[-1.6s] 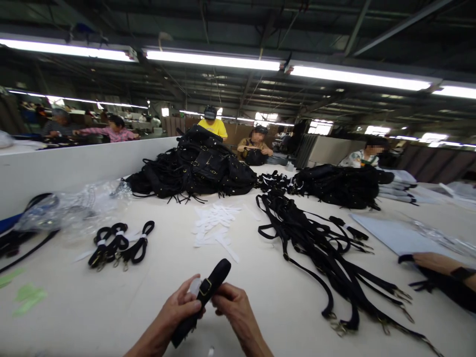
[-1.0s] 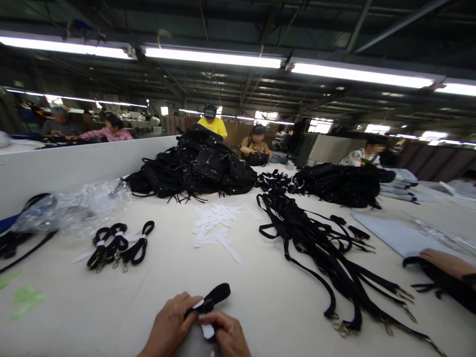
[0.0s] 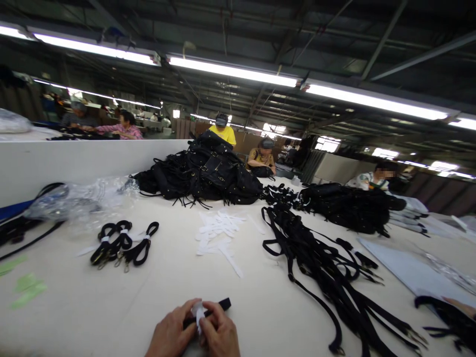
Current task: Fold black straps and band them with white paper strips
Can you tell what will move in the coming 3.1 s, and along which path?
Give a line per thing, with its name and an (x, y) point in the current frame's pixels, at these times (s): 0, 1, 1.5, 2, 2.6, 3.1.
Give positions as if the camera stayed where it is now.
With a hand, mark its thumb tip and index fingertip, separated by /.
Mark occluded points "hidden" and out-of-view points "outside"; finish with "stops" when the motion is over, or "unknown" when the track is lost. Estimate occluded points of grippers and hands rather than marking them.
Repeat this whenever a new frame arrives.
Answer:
black strap with metal clasps: (204, 313) (203, 316) (200, 318) (194, 323) stops
white paper strip: (199, 313) (199, 320) (198, 318) (197, 319) (200, 321) (199, 323)
left hand: (192, 324)/(199, 301) (191, 327)/(199, 308) (191, 327)/(199, 306) (187, 333)/(198, 307) (190, 330)/(198, 314) (187, 335)/(200, 311)
right hand: (203, 318)/(200, 308) (200, 321)/(199, 316) (202, 319)/(201, 296) (205, 313)/(200, 298) (202, 321)/(203, 311) (202, 322)/(201, 322)

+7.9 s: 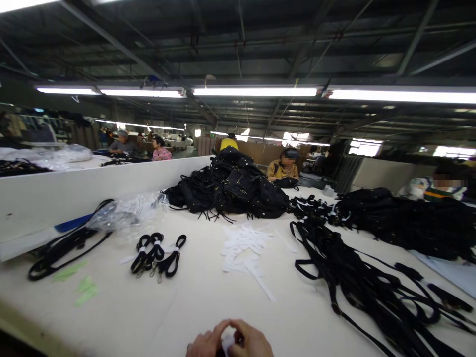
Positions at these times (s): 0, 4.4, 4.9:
black strap with metal clasps: (342, 310) (349, 334) outside

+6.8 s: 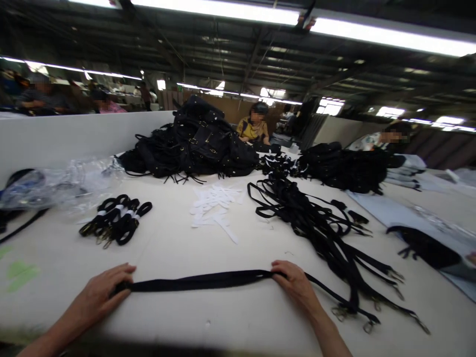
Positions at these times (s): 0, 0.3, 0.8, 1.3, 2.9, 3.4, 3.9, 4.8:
black strap with metal clasps: (212, 281) (214, 281) (223, 279) (230, 278) (221, 273) (220, 268) (224, 267) (219, 270)
left hand: (130, 290)/(132, 283) (129, 290)/(135, 279) (204, 273)/(210, 265) (216, 275)/(221, 272) (129, 262)/(131, 260) (138, 249)/(136, 253) (145, 254)/(146, 249) (135, 262)/(136, 257)

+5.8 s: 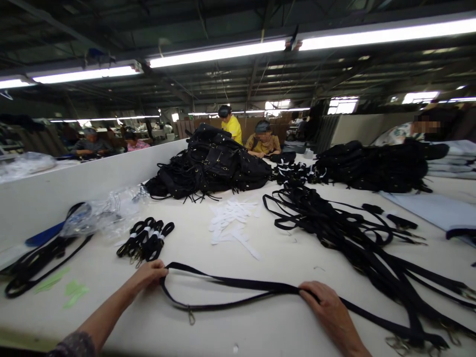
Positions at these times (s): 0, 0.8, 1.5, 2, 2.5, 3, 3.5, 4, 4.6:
black strap with metal clasps: (242, 292) (241, 290) (242, 289) (239, 285) (243, 287) (243, 290) (250, 295) (249, 309) (232, 322)
left hand: (168, 270)/(161, 273) (169, 267)/(170, 275) (176, 264)/(173, 271) (160, 271)/(164, 270) (190, 297)/(195, 294) (156, 290)/(161, 279) (243, 301)/(247, 287) (233, 309)/(237, 305) (238, 325)/(244, 326)
right hand: (300, 290)/(300, 289) (300, 290)/(301, 289) (300, 291)/(300, 290) (300, 291)/(300, 290) (300, 292)/(300, 291) (303, 295)/(301, 296) (305, 300)/(302, 302) (374, 315)/(362, 304) (312, 283)/(324, 299)

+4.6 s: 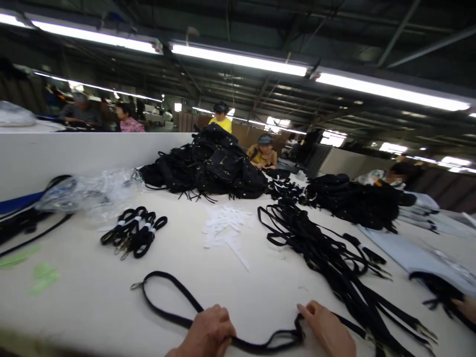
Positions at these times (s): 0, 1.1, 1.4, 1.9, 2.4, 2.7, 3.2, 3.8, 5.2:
black strap with metal clasps: (219, 332) (206, 318) (207, 322) (209, 322) (211, 322) (220, 323) (215, 322) (217, 313) (216, 312)
left hand: (227, 336)/(233, 338) (225, 307)/(235, 298) (208, 300)/(215, 306) (183, 303)/(190, 309) (179, 303)/(185, 312) (177, 315)/(185, 315) (177, 309)/(182, 314) (154, 290)/(163, 268) (151, 294)/(166, 300)
right hand: (302, 303)/(310, 320) (250, 347)/(243, 342) (263, 347)/(259, 347) unknown

